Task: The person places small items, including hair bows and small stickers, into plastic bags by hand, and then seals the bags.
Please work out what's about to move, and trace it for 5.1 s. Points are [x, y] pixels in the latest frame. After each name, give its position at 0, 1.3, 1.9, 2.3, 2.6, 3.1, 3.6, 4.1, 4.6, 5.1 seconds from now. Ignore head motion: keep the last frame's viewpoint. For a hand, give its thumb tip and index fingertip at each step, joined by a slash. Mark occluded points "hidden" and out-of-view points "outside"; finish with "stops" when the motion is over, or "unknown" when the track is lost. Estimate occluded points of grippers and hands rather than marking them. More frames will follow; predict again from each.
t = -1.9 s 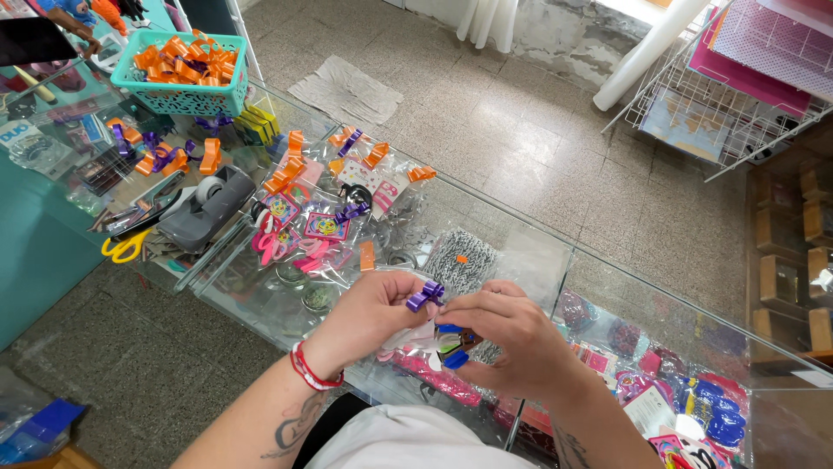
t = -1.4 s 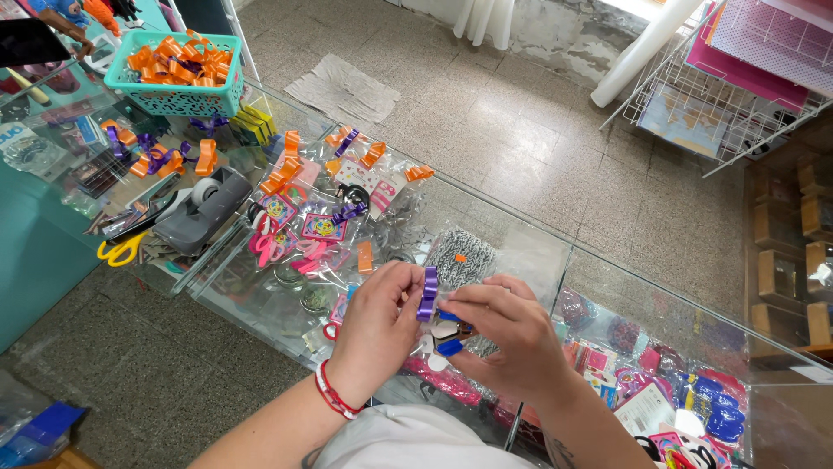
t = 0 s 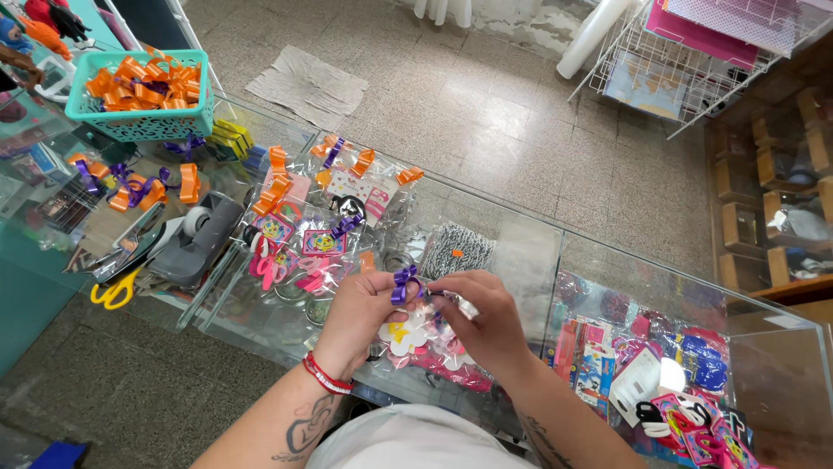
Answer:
purple ribbon bow: [405, 284] [396, 287] [177, 203] [129, 190] stops
blue staple remover: [440, 310] [457, 268] stops
clear plastic bag: [449, 336] [449, 336] [449, 336] [449, 336] [449, 336] [446, 327] [452, 326] [405, 308] [408, 316] [408, 324]
pink hair ties with cartoon card: [450, 343] [450, 343] [450, 343] [450, 343] [450, 343] [446, 336] [456, 339] [402, 307] [394, 324] [396, 341]
left hand: [415, 287]/[415, 290] [402, 286]/[399, 294] [174, 210]/[187, 204] [106, 193]/[100, 187] [298, 249]/[302, 239] [376, 301]/[384, 296] [396, 319]/[402, 310] [410, 312]/[416, 311] [403, 325]/[413, 293] [400, 306]/[403, 311]
right hand: [434, 303]/[427, 290] [412, 293]/[418, 303] [554, 299]/[543, 302] [522, 286]/[522, 276] [467, 327]/[449, 298] [452, 347]/[428, 300] [458, 325]/[458, 312] [420, 315]/[453, 267] [444, 300]/[438, 296] [412, 312]/[424, 290]

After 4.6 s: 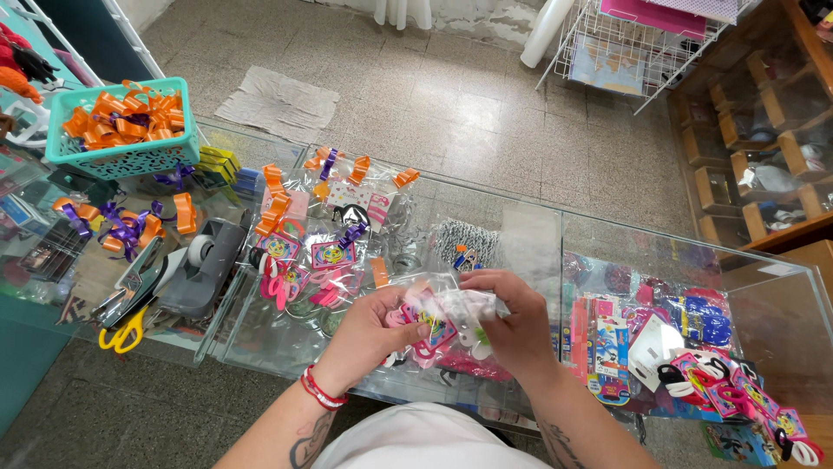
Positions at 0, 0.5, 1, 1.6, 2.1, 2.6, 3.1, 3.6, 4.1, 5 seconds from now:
clear plastic bag: [436, 317] [435, 324] [429, 329] [431, 331] [430, 329] [427, 326] [426, 322] [403, 298] stops
pink hair ties with cartoon card: [426, 326] [427, 343] [421, 347] [425, 348] [421, 347] [423, 339] [423, 332] [392, 306] stops
left hand: [431, 326]/[433, 294] [421, 308]/[424, 313] [424, 309]/[426, 309] [429, 314]/[428, 319] [422, 312]/[425, 318] [421, 306]/[426, 310] [420, 293]/[426, 293] [376, 282]/[382, 274] [379, 284]/[387, 278] [378, 289]/[384, 282]
right hand: [468, 296]/[461, 292] [437, 312]/[444, 289] [437, 303]/[438, 306] [441, 304]/[438, 313] [438, 311]/[438, 316] [441, 309]/[435, 308] [447, 315]/[430, 313] [504, 296]/[492, 286] [486, 278]/[461, 256] [463, 276]/[466, 248]

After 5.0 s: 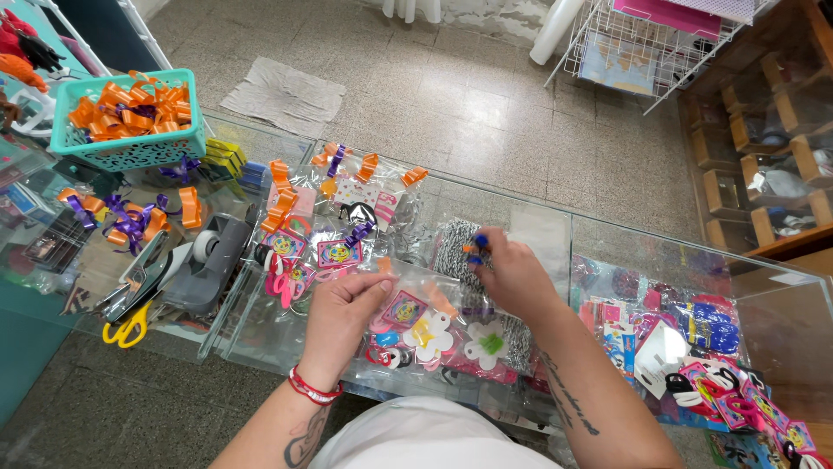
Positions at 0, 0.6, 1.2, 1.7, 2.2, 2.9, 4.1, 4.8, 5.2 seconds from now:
blue staple remover: [479, 250] [416, 307] [427, 304] [425, 302] [427, 302] [431, 306] [434, 312] [466, 300] [538, 325]
clear plastic bag: [410, 301] [400, 319] [405, 315] [405, 313] [406, 313] [408, 316] [410, 319] [423, 310] [453, 310]
pink hair ties with cartoon card: [401, 313] [391, 331] hidden hidden hidden hidden hidden [416, 323] [443, 320]
left hand: [385, 289]/[391, 282] [395, 294]/[398, 287] [403, 303]/[408, 294] [404, 300]/[407, 291] [406, 300]/[411, 292] [409, 304]/[414, 293] [412, 312]/[419, 302] [403, 295]/[409, 294] [432, 290]/[433, 290]
right hand: [470, 276]/[474, 248] [402, 331]/[407, 280] [418, 317]/[424, 280] [429, 307]/[426, 280] [427, 308]/[428, 281] [428, 312]/[431, 284] [424, 311]/[431, 292] [456, 317]/[465, 279] [525, 338]/[542, 313]

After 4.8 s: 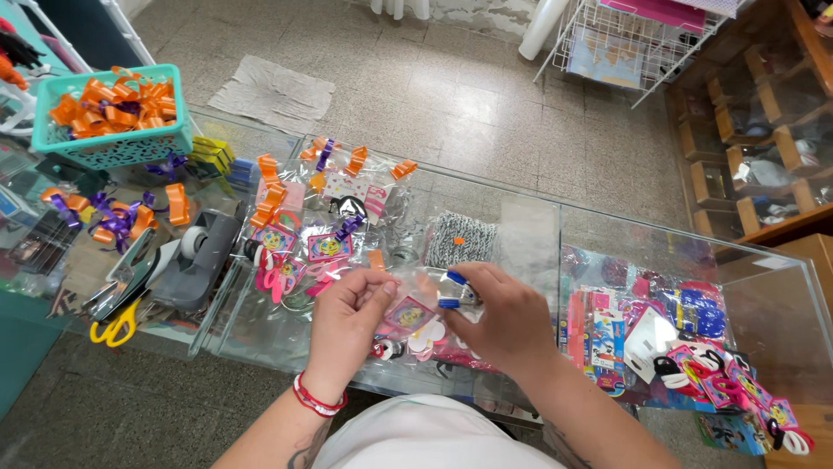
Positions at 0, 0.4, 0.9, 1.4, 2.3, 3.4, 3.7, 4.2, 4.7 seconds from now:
blue staple remover: [454, 290] [525, 316] [517, 323] stops
clear plastic bag: [413, 302] [443, 301] [473, 310] [480, 311] [496, 307] [539, 362] [558, 347] [583, 342] [566, 334]
pink hair ties with cartoon card: [406, 315] [433, 312] [462, 320] [477, 325] [492, 325] [504, 339] [508, 343] [530, 342] [553, 341]
left hand: [392, 287]/[398, 287] [421, 282]/[422, 282] [452, 283]/[449, 296] [466, 296]/[471, 301] [480, 305]/[480, 300] [507, 312]/[504, 308] [515, 318]/[515, 314] [534, 313]/[534, 313] [557, 309]/[561, 314]
right hand: [445, 308]/[453, 270] [515, 329]/[531, 304] [504, 346]/[523, 285] [495, 286]/[493, 284] [514, 275]/[509, 273] [505, 310]/[507, 312] [522, 308]/[524, 311] [531, 305]/[532, 310] [538, 303]/[537, 309]

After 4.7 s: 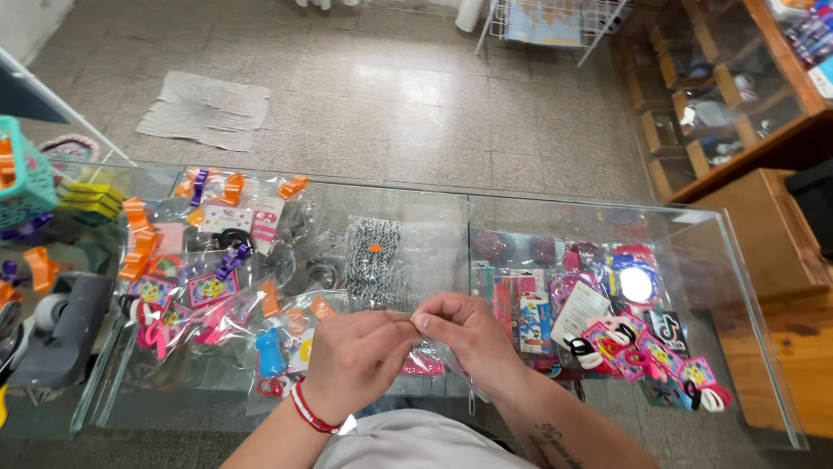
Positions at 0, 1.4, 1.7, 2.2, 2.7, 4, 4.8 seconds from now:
clear plastic bag: [436, 352] [395, 292] [391, 275] [382, 285] [393, 283] [430, 233] [436, 254]
pink hair ties with cartoon card: [423, 361] [369, 294] [376, 279] [386, 278] [401, 300] [605, 343] [596, 344]
left hand: [410, 333]/[416, 337] [332, 282]/[341, 262] [352, 231]/[366, 210] [372, 219]/[397, 196] [361, 213]/[382, 180] [431, 210]/[453, 192] [436, 279]/[453, 280]
right hand: [417, 319]/[417, 325] [465, 287]/[458, 277] [448, 298]/[451, 298] [442, 308]/[440, 299] [421, 323]/[416, 303] [622, 365]/[632, 349] [464, 338]/[463, 308]

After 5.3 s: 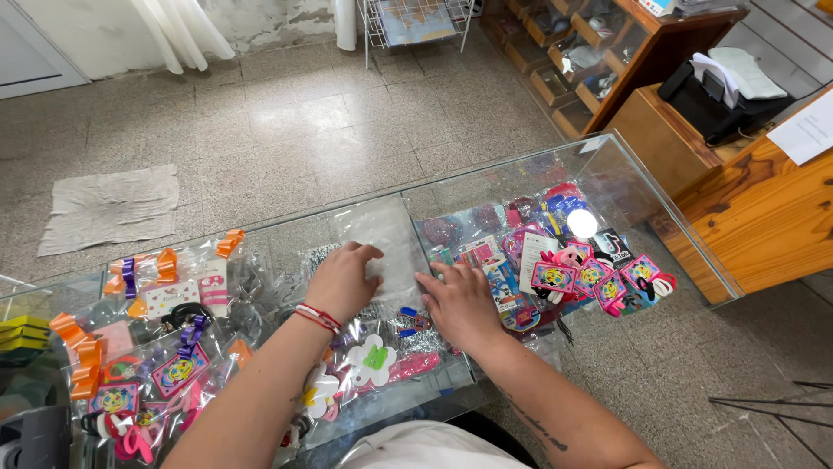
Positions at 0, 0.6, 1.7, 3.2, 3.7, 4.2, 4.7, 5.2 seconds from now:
bagged white flower with green clip: [374, 358] [374, 358] [374, 358] [367, 326] [356, 334] [349, 349] [366, 368] [357, 375]
left hand: [377, 282]/[378, 263] [388, 294]/[372, 257] [371, 280]/[362, 244] [351, 328]/[340, 307] [347, 331]/[343, 323] [307, 310]/[321, 315] [359, 348]/[347, 333] [329, 339]/[334, 336]
right hand: [426, 305]/[417, 285] [431, 272]/[451, 246] [429, 280]/[421, 248] [387, 310]/[390, 306] [378, 326]/[382, 324] [367, 335]/[375, 321] [364, 328]/[369, 328] [361, 334]/[367, 336]

